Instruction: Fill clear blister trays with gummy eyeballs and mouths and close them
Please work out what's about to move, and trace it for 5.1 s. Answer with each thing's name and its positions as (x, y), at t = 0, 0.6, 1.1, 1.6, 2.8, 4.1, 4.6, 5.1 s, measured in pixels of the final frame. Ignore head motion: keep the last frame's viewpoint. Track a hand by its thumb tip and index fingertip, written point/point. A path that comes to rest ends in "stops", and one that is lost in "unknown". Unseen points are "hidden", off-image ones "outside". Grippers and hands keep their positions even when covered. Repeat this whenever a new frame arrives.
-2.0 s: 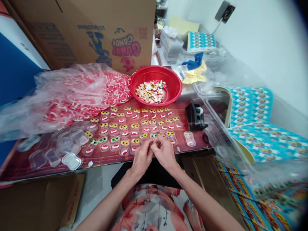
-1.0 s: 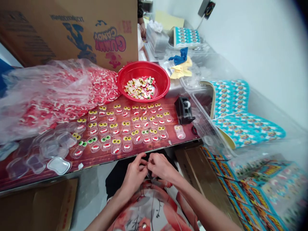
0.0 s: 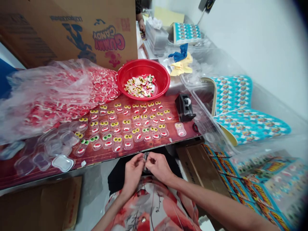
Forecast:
clear plastic blister lid: (145, 159) (145, 155) (151, 158) (158, 161) (168, 133) stops
clear plastic blister lid: (145, 159) (145, 155) (147, 154) (150, 153) (156, 145) (159, 139) (154, 139) (153, 136)
blister tray with yellow gummy eyes and mouth: (163, 130) (163, 130) (163, 130) (163, 130) (163, 130) (168, 131) stops
left hand: (144, 160)/(144, 156) (145, 161)/(145, 153) (140, 165)/(142, 161) (150, 153)/(152, 155) (157, 139)/(158, 136) (158, 133)/(160, 131) (154, 134)/(153, 136) (155, 138)/(157, 135)
right hand: (148, 164)/(150, 167) (147, 159)/(146, 162) (141, 167)/(143, 168) (160, 152)/(162, 155) (169, 137)/(172, 132) (168, 134)/(170, 128) (153, 140)/(152, 132) unknown

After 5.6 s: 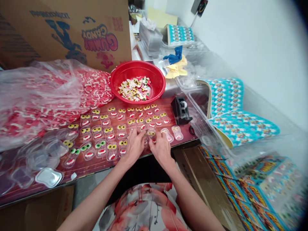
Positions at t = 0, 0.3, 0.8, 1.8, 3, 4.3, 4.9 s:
clear plastic blister lid: (151, 137) (153, 137) (151, 137) (159, 140) stops
blister tray with yellow gummy eyes and mouth: (152, 136) (153, 137) (151, 137) (159, 140) stops
clear plastic blister lid: (49, 177) (49, 177) (49, 177) (28, 191) (117, 162) (119, 168) (119, 167)
clear plastic blister lid: hidden hidden hidden (38, 188) (120, 161) (121, 166) (122, 165)
left hand: (144, 137)/(148, 132) (146, 136)/(148, 133) (150, 134)/(151, 133) (39, 183)/(34, 178) (120, 165)/(128, 157) (122, 162)/(130, 155) (120, 162)/(126, 158)
right hand: (152, 139)/(155, 135) (154, 141)/(156, 138) (155, 141)/(157, 135) (93, 178)/(91, 175) (117, 163)/(123, 159) (118, 160)/(124, 159) (119, 168)/(124, 160)

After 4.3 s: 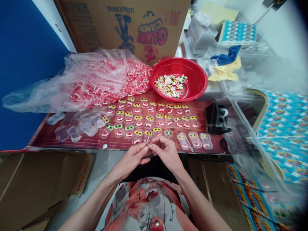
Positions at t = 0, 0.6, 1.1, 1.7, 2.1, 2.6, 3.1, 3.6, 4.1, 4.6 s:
left hand: (153, 147)/(157, 144) (150, 147)/(152, 146) (151, 148)/(153, 146) (150, 147)/(154, 146) (150, 148)/(154, 146) (150, 146)/(154, 146) (151, 155)/(153, 150) stops
right hand: (148, 145)/(152, 146) (146, 151)/(151, 147) (146, 153)/(151, 148) (146, 153)/(152, 148) (147, 152)/(152, 147) (147, 151)/(151, 147) (147, 154)/(151, 149) (146, 149)/(151, 149) stops

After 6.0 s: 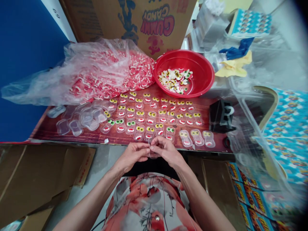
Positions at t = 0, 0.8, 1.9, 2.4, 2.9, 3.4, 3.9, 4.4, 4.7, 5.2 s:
left hand: (152, 150)/(154, 148) (154, 150)/(152, 145) (152, 149)/(149, 147) (151, 148)/(149, 146) (152, 151)/(152, 148) (147, 152)/(153, 145) (148, 154)/(152, 142) stops
right hand: (149, 148)/(153, 146) (150, 145)/(153, 146) (149, 146)/(152, 147) (150, 146)/(150, 147) (151, 147)/(149, 148) (152, 148)/(151, 151) (152, 149)/(151, 152) (150, 149)/(150, 152) (152, 151)/(151, 156) (152, 156)/(154, 162)

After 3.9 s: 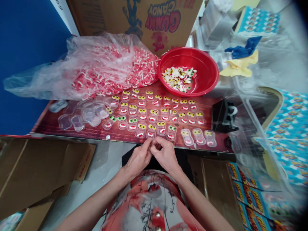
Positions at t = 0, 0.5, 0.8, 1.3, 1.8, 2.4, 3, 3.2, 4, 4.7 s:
blister tray with green gummy eyes and mouth: (171, 132) (171, 132) (171, 132) (171, 132) (171, 132) (171, 132) (172, 131) (171, 130) (178, 135) hidden
clear plastic blister lid: (151, 146) (150, 148) (150, 150) (151, 148) (167, 148) (171, 131) (170, 131) (170, 130) (177, 135) hidden
clear plastic blister lid: (151, 146) (149, 148) (150, 150) (152, 149) (163, 151) (167, 144) hidden hidden (172, 142) (164, 130)
left hand: (150, 151)/(154, 140) (150, 150)/(154, 143) (151, 153)/(153, 145) (150, 151)/(150, 147) (164, 147)/(162, 151) (168, 133)/(168, 127) (168, 133)/(169, 126) (169, 132)/(169, 126) (171, 135)/(171, 130) (158, 124)/(160, 120)
right hand: (154, 146)/(153, 149) (152, 146)/(152, 149) (153, 149)/(153, 153) (154, 153)/(156, 159) (174, 143)/(175, 148) (178, 133)/(176, 130) (178, 132)/(175, 126) (178, 133)/(174, 127) (181, 143)/(178, 134) (170, 126)/(165, 123)

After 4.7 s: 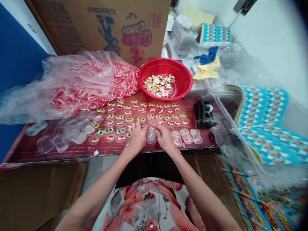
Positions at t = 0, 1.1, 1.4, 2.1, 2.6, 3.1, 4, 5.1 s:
clear plastic blister lid: hidden hidden hidden (87, 128) (83, 128) (79, 127) (143, 150) (142, 138)
left hand: (145, 131)/(147, 126) (151, 141)/(152, 132) (152, 141)/(153, 133) (84, 126)/(81, 124) (78, 128)/(79, 125) (73, 126)/(78, 122) (141, 149)/(141, 147) (138, 140)/(138, 133)
right hand: (157, 131)/(153, 128) (157, 133)/(151, 127) (159, 140)/(155, 137) (136, 138)/(134, 137) (97, 122)/(96, 122) (92, 122)/(91, 124) (149, 144)/(147, 144) (147, 132)/(146, 132)

